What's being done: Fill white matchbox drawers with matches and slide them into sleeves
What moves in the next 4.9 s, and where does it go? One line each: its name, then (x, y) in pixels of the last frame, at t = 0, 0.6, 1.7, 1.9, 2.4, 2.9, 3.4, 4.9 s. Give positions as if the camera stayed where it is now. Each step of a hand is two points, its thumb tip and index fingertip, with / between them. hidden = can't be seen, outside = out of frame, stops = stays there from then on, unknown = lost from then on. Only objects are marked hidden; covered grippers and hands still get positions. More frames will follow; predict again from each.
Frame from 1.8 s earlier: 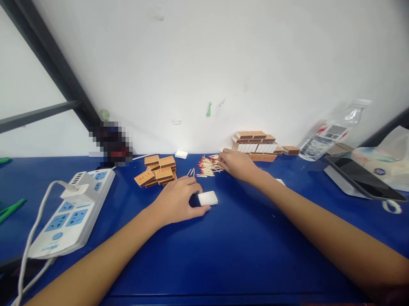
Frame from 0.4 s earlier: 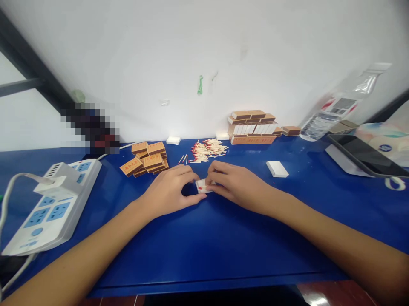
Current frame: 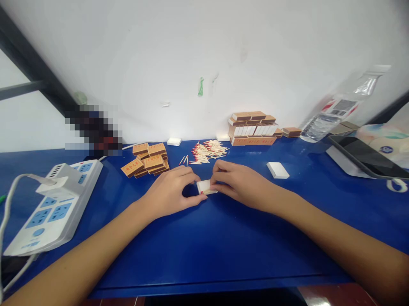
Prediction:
red-tipped match: hidden (202, 161) (203, 183) (205, 185) hidden hidden hidden hidden
red-tipped match: hidden hidden hidden (206, 169) (209, 171) (210, 171) (202, 183) hidden
right hand: (212, 186)/(213, 188) (203, 163)/(204, 162) (208, 177)/(209, 180) (211, 169)/(212, 172) (215, 167)/(218, 170) (214, 169)/(218, 172) (206, 179)/(210, 182) (205, 172)/(208, 176)

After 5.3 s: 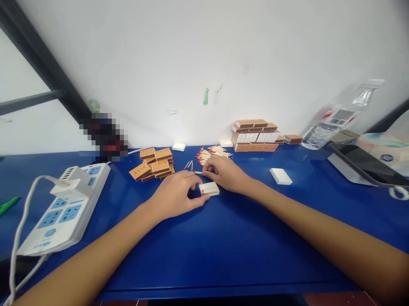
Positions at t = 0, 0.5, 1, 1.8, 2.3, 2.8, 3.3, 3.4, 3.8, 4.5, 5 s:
white matchbox drawer: (209, 189) (206, 184) (208, 187) (202, 181) (199, 177) (206, 187) (207, 186) (209, 187) (211, 188) (210, 190) (209, 185)
red-tipped match: (199, 173) (206, 185) hidden hidden hidden hidden hidden hidden hidden hidden hidden
red-tipped match: hidden hidden hidden hidden hidden hidden (213, 173) (212, 177) (211, 187) hidden hidden
red-tipped match: hidden hidden hidden hidden hidden (193, 168) (200, 171) (200, 171) (200, 171) (207, 171) (209, 183)
left hand: (207, 196)/(199, 192) (204, 192)/(199, 186) (206, 194)/(199, 188) (201, 187)/(195, 183) (197, 183)/(192, 180) (204, 194)/(199, 189) (205, 193)/(200, 188) (206, 195)/(202, 187) (208, 196)/(202, 190) (208, 198)/(202, 191) (206, 193)/(201, 186)
right hand: (202, 172)/(205, 174) (215, 175)/(218, 179) (206, 170)/(208, 174) (204, 161)/(208, 167) (202, 173)/(204, 176) (193, 168)/(194, 167) (217, 171)/(220, 175) (218, 177)/(219, 180) (212, 178)/(212, 181) (213, 169)/(213, 172) (215, 168)/(211, 167)

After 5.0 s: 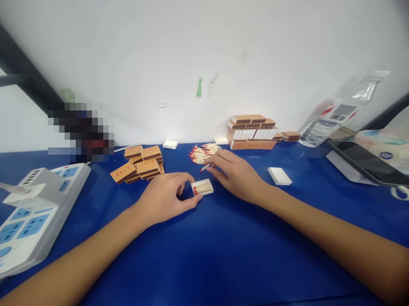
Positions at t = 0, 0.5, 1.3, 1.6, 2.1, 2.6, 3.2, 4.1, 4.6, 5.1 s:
red-tipped match: (206, 167) (213, 174) hidden hidden hidden hidden hidden hidden hidden hidden
red-tipped match: (204, 167) (204, 167) (204, 167) (204, 167) (209, 170) (207, 176) (208, 175) hidden hidden hidden
red-tipped match: hidden hidden hidden hidden hidden hidden hidden (214, 166) (204, 187) hidden
right hand: (209, 169)/(204, 167) (214, 170)/(217, 174) (215, 169)/(207, 172) (217, 170)/(214, 174) (217, 167)/(218, 169) (211, 175)/(213, 179) (213, 173)/(215, 176) (218, 165)/(222, 168) (214, 169)/(214, 169) (220, 164)/(222, 166)

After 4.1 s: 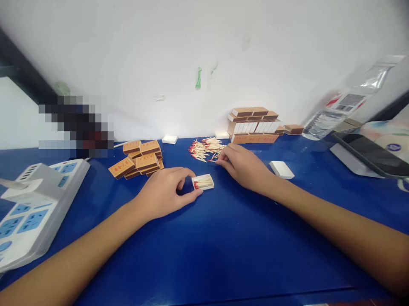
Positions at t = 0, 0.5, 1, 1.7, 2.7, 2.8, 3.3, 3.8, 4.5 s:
red-tipped match: (214, 161) (204, 181) hidden hidden hidden hidden hidden hidden hidden
red-tipped match: hidden hidden (215, 157) (204, 181) hidden hidden hidden hidden hidden
red-tipped match: hidden hidden hidden hidden hidden (220, 167) (217, 170) (204, 182) hidden
right hand: (218, 160)/(222, 163) (214, 163)/(214, 163) (220, 158)/(222, 160) (212, 169)/(212, 173) (213, 166)/(214, 170) (221, 157)/(221, 161) (220, 167)/(224, 169) (215, 164)/(213, 166) (220, 159)/(222, 162)

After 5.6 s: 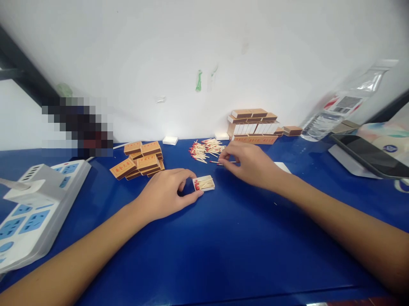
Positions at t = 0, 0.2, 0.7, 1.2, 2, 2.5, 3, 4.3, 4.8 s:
red-tipped match: (216, 162) (217, 162) (217, 162) (217, 162) (217, 162) (203, 182) hidden hidden hidden
red-tipped match: hidden (224, 165) (216, 164) (205, 182) hidden hidden hidden hidden hidden
small bunch of matches: hidden hidden hidden hidden hidden hidden (204, 158) (204, 167) (205, 171)
right hand: (222, 161)/(223, 164) (227, 159)/(232, 160) (219, 164)/(221, 168) (226, 165)/(230, 167) (216, 164)/(217, 162) (206, 180)/(208, 183) (213, 168)/(205, 163) (211, 166)/(212, 170) (211, 171)/(211, 171)

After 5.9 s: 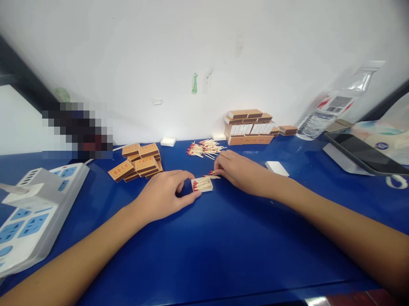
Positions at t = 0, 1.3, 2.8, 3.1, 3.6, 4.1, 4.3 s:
small bunch of matches: (213, 174) (205, 180) (208, 176) (208, 176) (210, 176) (204, 181) (203, 181)
right hand: (214, 171)/(219, 175) (209, 180)/(207, 183) (212, 173)/(212, 178) (211, 173)/(211, 178) (212, 171)/(212, 176) (204, 179)/(204, 182) (207, 178)/(205, 181)

